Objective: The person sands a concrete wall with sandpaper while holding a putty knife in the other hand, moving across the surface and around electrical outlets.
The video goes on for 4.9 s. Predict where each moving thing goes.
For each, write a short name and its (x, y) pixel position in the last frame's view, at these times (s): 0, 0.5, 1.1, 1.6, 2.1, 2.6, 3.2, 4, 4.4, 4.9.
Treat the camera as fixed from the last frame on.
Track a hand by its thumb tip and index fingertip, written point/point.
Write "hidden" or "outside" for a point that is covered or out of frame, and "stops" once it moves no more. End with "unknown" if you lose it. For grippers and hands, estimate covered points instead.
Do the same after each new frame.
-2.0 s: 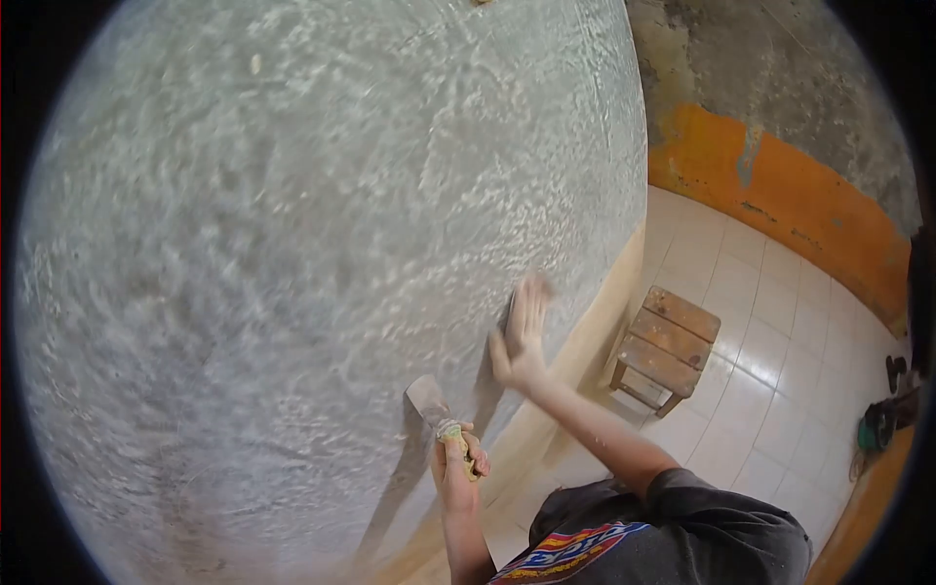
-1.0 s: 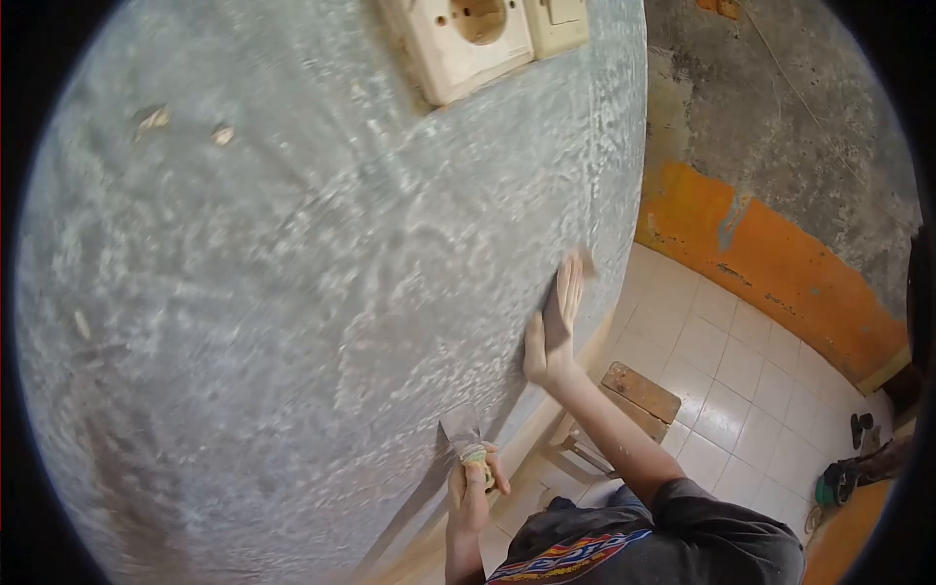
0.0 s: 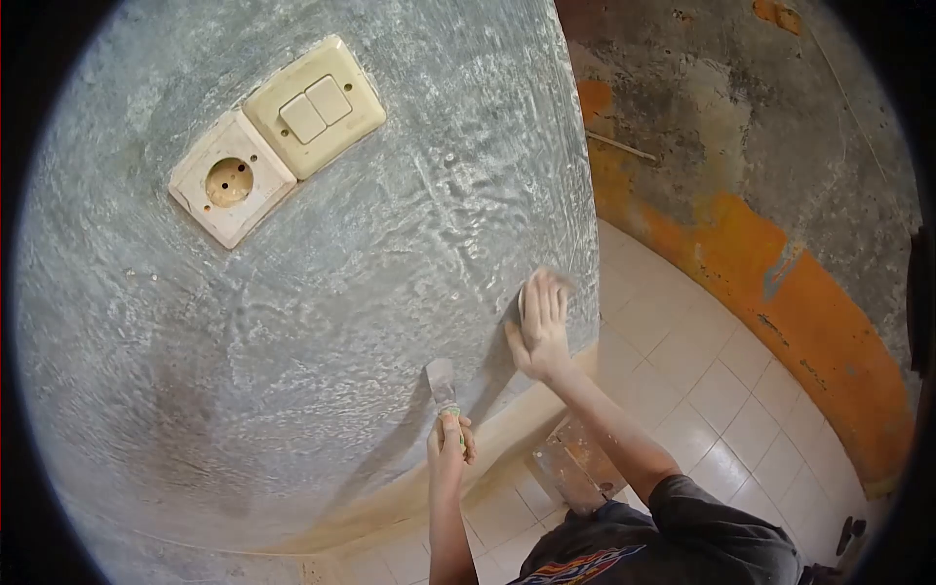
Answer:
putty knife with yellow-green handle: (446, 399) (497, 354) (503, 321) (460, 350) (416, 376) (346, 425) (340, 442) (369, 422) (311, 427) (244, 453)
folded sandpaper sheet: (544, 295) (579, 283) (567, 228) (556, 269) (498, 325) (421, 376) (452, 380) (431, 307) (393, 388) (340, 426)
left hand: (446, 414)/(466, 425) (496, 365)/(520, 374) (518, 332)/(518, 328) (476, 361)/(477, 353) (423, 394)/(434, 375) (350, 449)/(365, 429) (337, 460)/(357, 449) (356, 441)/(383, 435) (307, 454)/(325, 431) (247, 478)/(255, 450)
right hand: (512, 323)/(530, 281) (546, 311)/(567, 268) (535, 259)/(547, 208) (532, 304)/(534, 258) (473, 350)/(475, 304) (400, 397)/(403, 363) (421, 397)/(444, 364) (389, 337)/(414, 287) (373, 416)/(370, 379) (328, 441)/(317, 411)

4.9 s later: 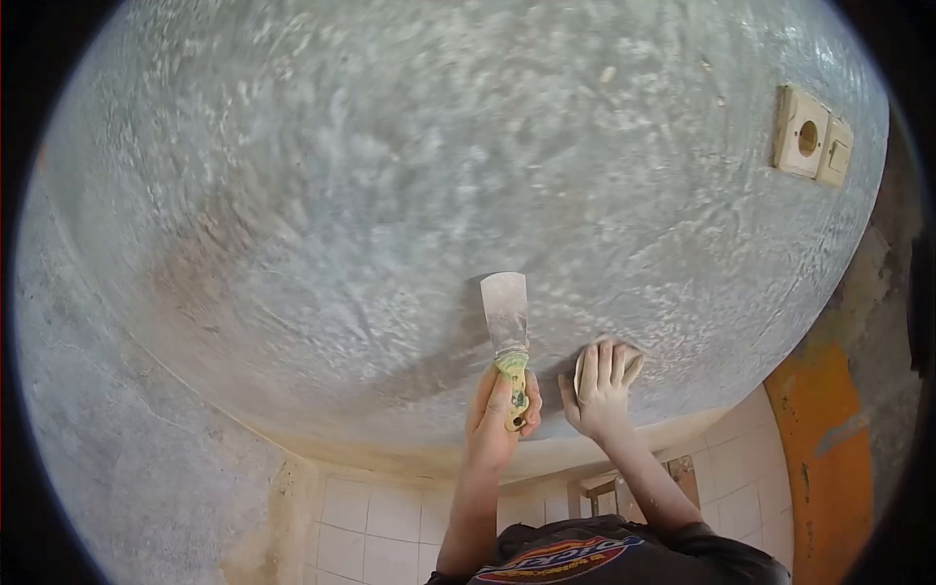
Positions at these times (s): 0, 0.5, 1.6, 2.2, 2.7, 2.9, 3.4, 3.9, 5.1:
putty knife with yellow-green handle: (510, 345) (399, 353) (369, 370) (287, 365) (286, 367) (289, 369) (246, 357) (213, 355) (173, 341)
folded sandpaper sheet: (607, 367) (492, 361) (446, 361) (357, 372) (347, 363) (355, 372) (344, 396) (231, 333) (200, 350)
left hand: (502, 381)/(522, 348) (380, 381)/(410, 362) (356, 395)/(378, 387) (270, 390)/(293, 384) (270, 388)/(295, 377) (271, 389)/(296, 371) (234, 380)/(253, 353) (202, 373)/(220, 351) (173, 365)/(177, 339)
right hand: (569, 377)/(591, 340) (453, 367)/(478, 334) (421, 365)/(432, 333) (338, 377)/(343, 346) (329, 365)/(333, 339) (333, 378)/(346, 351) (327, 399)/(338, 375) (233, 341)/(223, 318) (203, 354)/(193, 340)

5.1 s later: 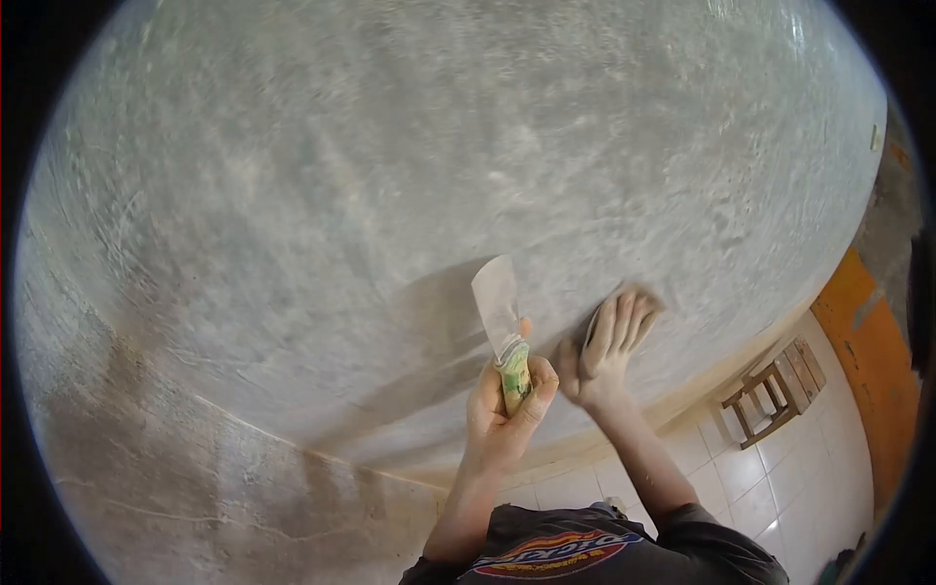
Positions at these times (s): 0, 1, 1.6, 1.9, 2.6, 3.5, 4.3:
putty knife with yellow-green handle: (506, 336) (334, 416) (279, 421) (312, 417) (337, 431) (381, 431) (370, 430)
folded sandpaper sheet: (622, 317) (506, 358) (404, 433) (515, 384) (463, 408) (506, 369) (447, 397)
left hand: (551, 388)/(518, 327) (361, 437)/(353, 412) (271, 438)/(302, 426) (311, 432)/(338, 436) (332, 449)/(358, 458) (381, 450)/(394, 445) (370, 443)/(386, 436)
right hand: (566, 340)/(609, 300) (461, 380)/(479, 341) (381, 447)/(374, 422) (460, 383)/(509, 359) (422, 417)/(453, 387) (454, 392)/(492, 352) (399, 413)/(436, 376)

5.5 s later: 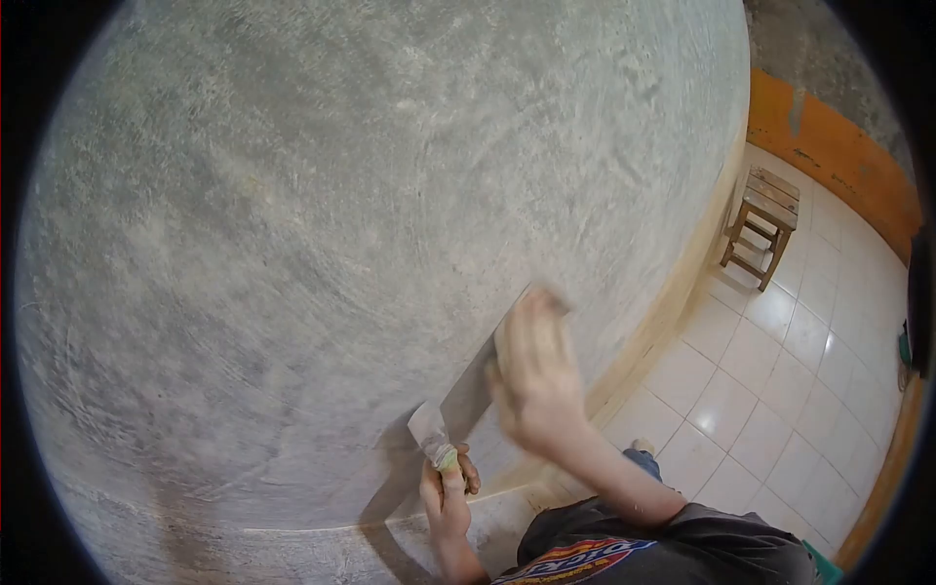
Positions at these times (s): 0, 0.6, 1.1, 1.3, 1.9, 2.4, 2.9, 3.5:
putty knife with yellow-green handle: (440, 449) (449, 444) (453, 437) (452, 433) (468, 407) (478, 394) (480, 404) (487, 398)
folded sandpaper sheet: (531, 323) (536, 313) (573, 262) (565, 293) (604, 221) (579, 283) (573, 342) (570, 342)
left hand: (447, 461)/(461, 452) (458, 459)/(469, 446) (462, 449)/(472, 438) (461, 446)/(472, 433) (478, 423)/(487, 413) (491, 407)/(497, 395) (491, 419)/(496, 401) (498, 416)/(504, 402)
right hand: (496, 371)/(514, 313) (495, 369)/(516, 307) (532, 310)/(560, 246) (527, 343)/(551, 280) (562, 271)/(588, 208) (556, 326)/(569, 262) (549, 376)/(568, 331) (551, 361)/(577, 318)

